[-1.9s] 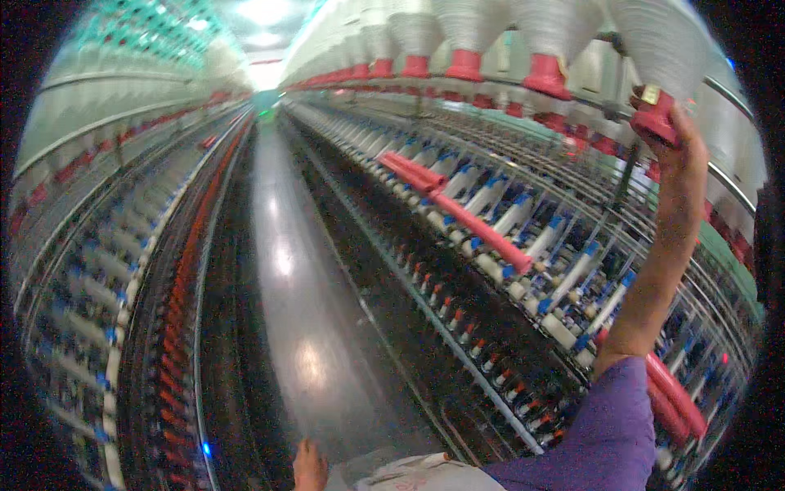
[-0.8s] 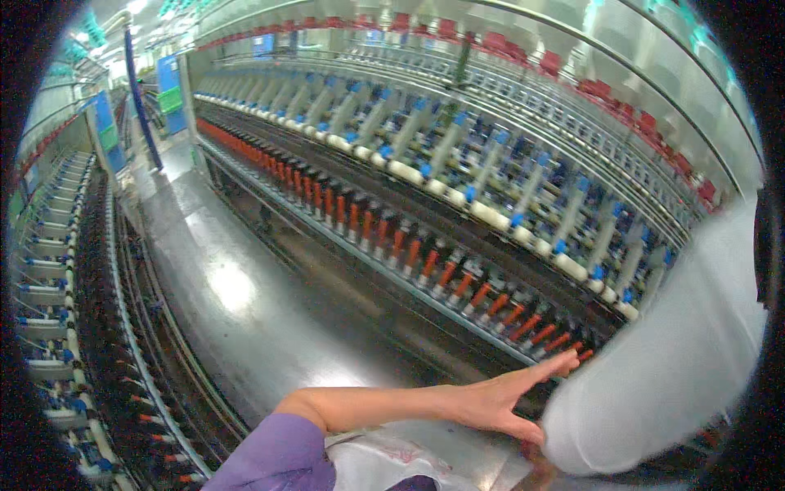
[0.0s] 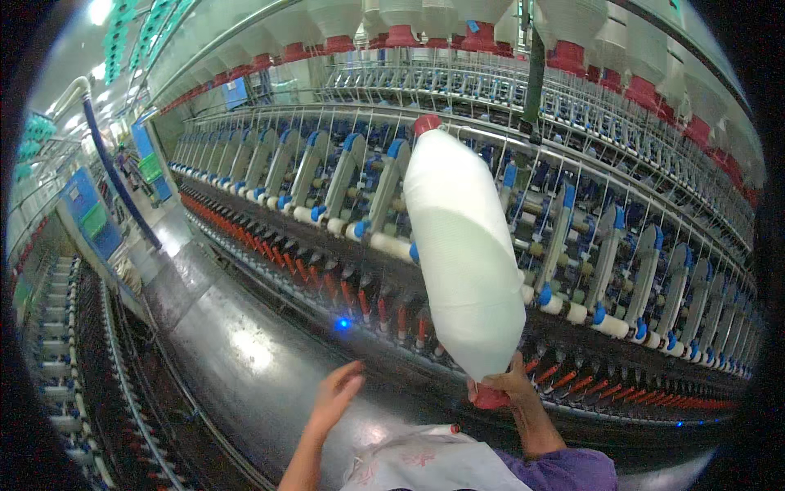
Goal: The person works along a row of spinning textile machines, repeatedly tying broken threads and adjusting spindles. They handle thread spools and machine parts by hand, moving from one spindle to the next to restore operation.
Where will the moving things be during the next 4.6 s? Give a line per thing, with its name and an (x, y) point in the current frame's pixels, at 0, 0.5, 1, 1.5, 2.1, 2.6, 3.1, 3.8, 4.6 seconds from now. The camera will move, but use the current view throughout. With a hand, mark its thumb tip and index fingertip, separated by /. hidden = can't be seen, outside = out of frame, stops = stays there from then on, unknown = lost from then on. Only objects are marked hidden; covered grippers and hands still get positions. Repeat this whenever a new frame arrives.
large white roving bobbin with red core: (464, 258) (473, 154) (495, 63) (506, 14) (499, 12) (484, 14) (468, 18) hidden hidden
left hand: (356, 392)/(351, 375) (268, 407)/(268, 408) (268, 372)/(270, 374) (275, 362)/(276, 365) (235, 320)/(230, 324) (431, 114)/(440, 98) (439, 8)/(437, 5) (446, 58)/(442, 57) (457, 40)/(471, 41)
right hand: (482, 384)/(475, 354) (460, 246)/(462, 236) (484, 111)/(492, 112) (494, 52)/(502, 48) (484, 43)/(495, 43) (465, 58)/(480, 50) (452, 55)/(482, 54) (443, 114)/(442, 123) (439, 219)/(441, 222)

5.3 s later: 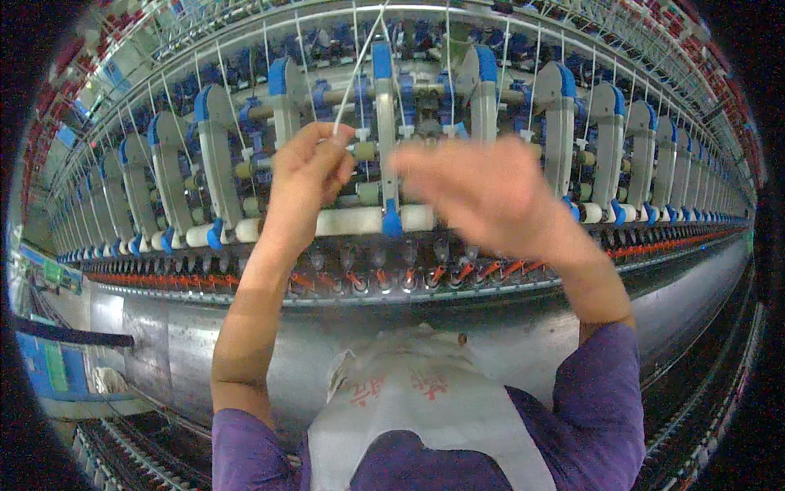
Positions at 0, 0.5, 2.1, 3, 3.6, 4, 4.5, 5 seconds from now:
small white yarn cop with orange tip: hidden hidden hidden hidden hidden hidden (293, 395) (273, 392)
white roving strand: (351, 88) (399, 113) (345, 122) (432, 101) stops
left hand: (346, 134)/(358, 135) (376, 131)/(385, 141) (287, 117)/(287, 124) (418, 306)/(409, 279) (387, 389)/(389, 383) (337, 421)/(348, 414) (301, 410)/(305, 392) (270, 386)/(272, 379)
right hand: (418, 197)/(393, 170) (411, 91)/(415, 89) (431, 99)/(431, 101) (410, 275)/(396, 253) (438, 345)/(435, 340) (405, 384)/(414, 373) (325, 414)/(324, 393) (430, 47)/(440, 35)

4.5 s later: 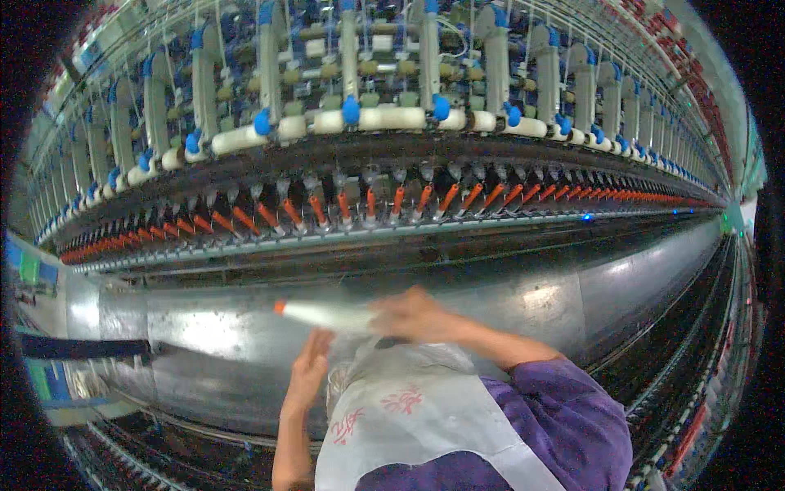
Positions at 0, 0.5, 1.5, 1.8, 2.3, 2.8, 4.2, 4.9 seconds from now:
small white yarn cop with orange tip: (329, 315) (291, 335) (263, 339) (212, 343) (191, 333) (194, 345) (201, 309) (303, 414)
left hand: (327, 350)/(326, 332) (288, 326)/(287, 321) (255, 328)/(260, 327) (207, 334)/(213, 335) (187, 326)/(193, 325) (189, 337)/(195, 336) (199, 308)/(213, 304) (252, 316)/(263, 325)
right hand: (372, 329)/(362, 311) (455, 3)/outside (325, 18)/(318, 5) (344, 17)/(347, 2) (213, 60)/(216, 53) (228, 51)/(231, 42) (174, 210)/(183, 212) (259, 264)/(255, 272)

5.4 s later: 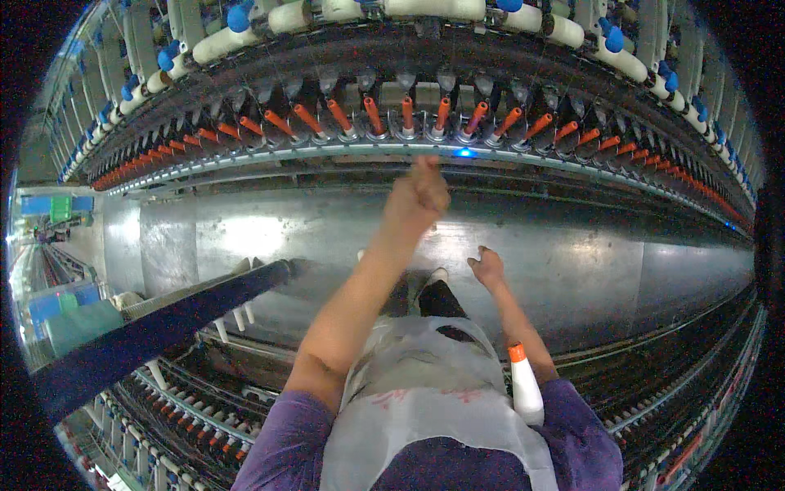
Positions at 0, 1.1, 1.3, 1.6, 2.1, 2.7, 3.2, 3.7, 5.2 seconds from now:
small white yarn cop with orange tip: (526, 387) (523, 371) (538, 365) (572, 370) (620, 346) (628, 338) (636, 335) (637, 305) (618, 310)
left hand: (421, 169)/(424, 168) (354, 193)/(353, 193) (365, 186)/(362, 186) (429, 184)/(429, 177) (470, 167)/(471, 163) (447, 151)/(442, 151) (454, 146)/(451, 148) (462, 143)/(457, 135) (510, 78)/(516, 95)
right hand: (469, 253)/(477, 249) (472, 195)/(466, 191) (475, 189)/(471, 188) (534, 194)/(531, 194) (558, 202)/(556, 201) (535, 168)/(531, 168) (537, 170)/(535, 168) (521, 182)/(514, 173) (513, 61)/(505, 67)

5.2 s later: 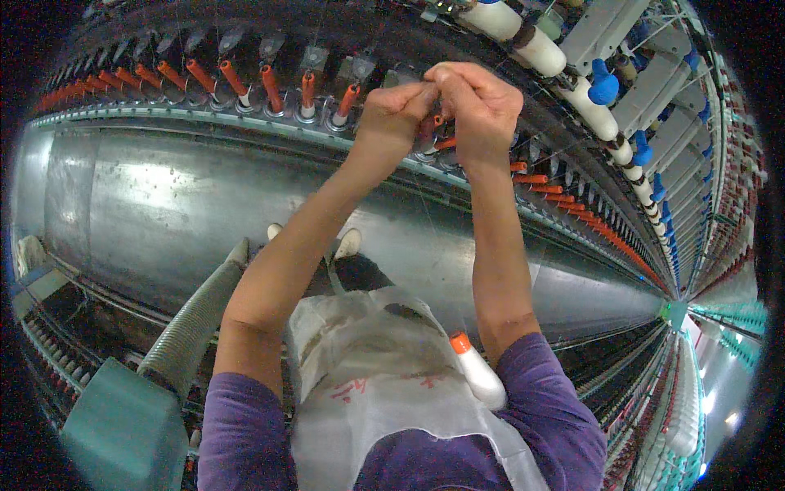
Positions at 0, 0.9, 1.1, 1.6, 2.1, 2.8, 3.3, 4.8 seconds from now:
small white yarn cop with orange tip: (480, 373) (509, 350) (506, 350) (493, 344) (460, 345) (403, 349) (397, 402) (422, 373)
left hand: (432, 93)/(433, 112) (354, 290)/(360, 288) (237, 258)/(241, 240) (286, 127)/(297, 133) (180, 236)/(190, 241) (150, 213)/(163, 211) (261, 144)/(265, 142) (270, 97)/(280, 102)
right hand: (443, 75)/(431, 78) (371, 191)/(379, 146) (325, 299)/(303, 255) (354, 158)/(349, 158) (249, 209)/(241, 209) (227, 181)/(226, 184) (379, 181)/(377, 179) (330, 180)/(321, 170)

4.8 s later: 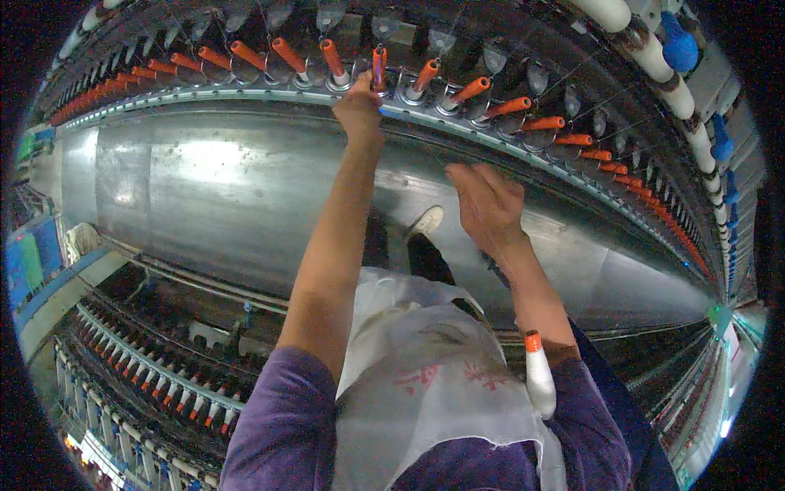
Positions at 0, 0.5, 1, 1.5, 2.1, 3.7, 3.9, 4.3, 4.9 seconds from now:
small white yarn cop with orange tip: (540, 377) (501, 386) (485, 386) (489, 429) (509, 443) (617, 386) (619, 375) (638, 364) (632, 357)
left hand: (370, 75)/(379, 80) (372, 124)/(363, 99) (469, 423)/(481, 405) (467, 472)/(508, 442) (485, 474)/(532, 454) (618, 242)/(614, 240) (632, 252)/(634, 244) (749, 215)/(754, 206) unknown
right hand: (459, 178)/(453, 169) (391, 95)/(378, 83) (350, 62)/(345, 53) outside (409, 246)/(408, 238) (638, 296)/(644, 287) (642, 298)/(644, 291) (658, 298)/(658, 295) (656, 293)/(654, 292)

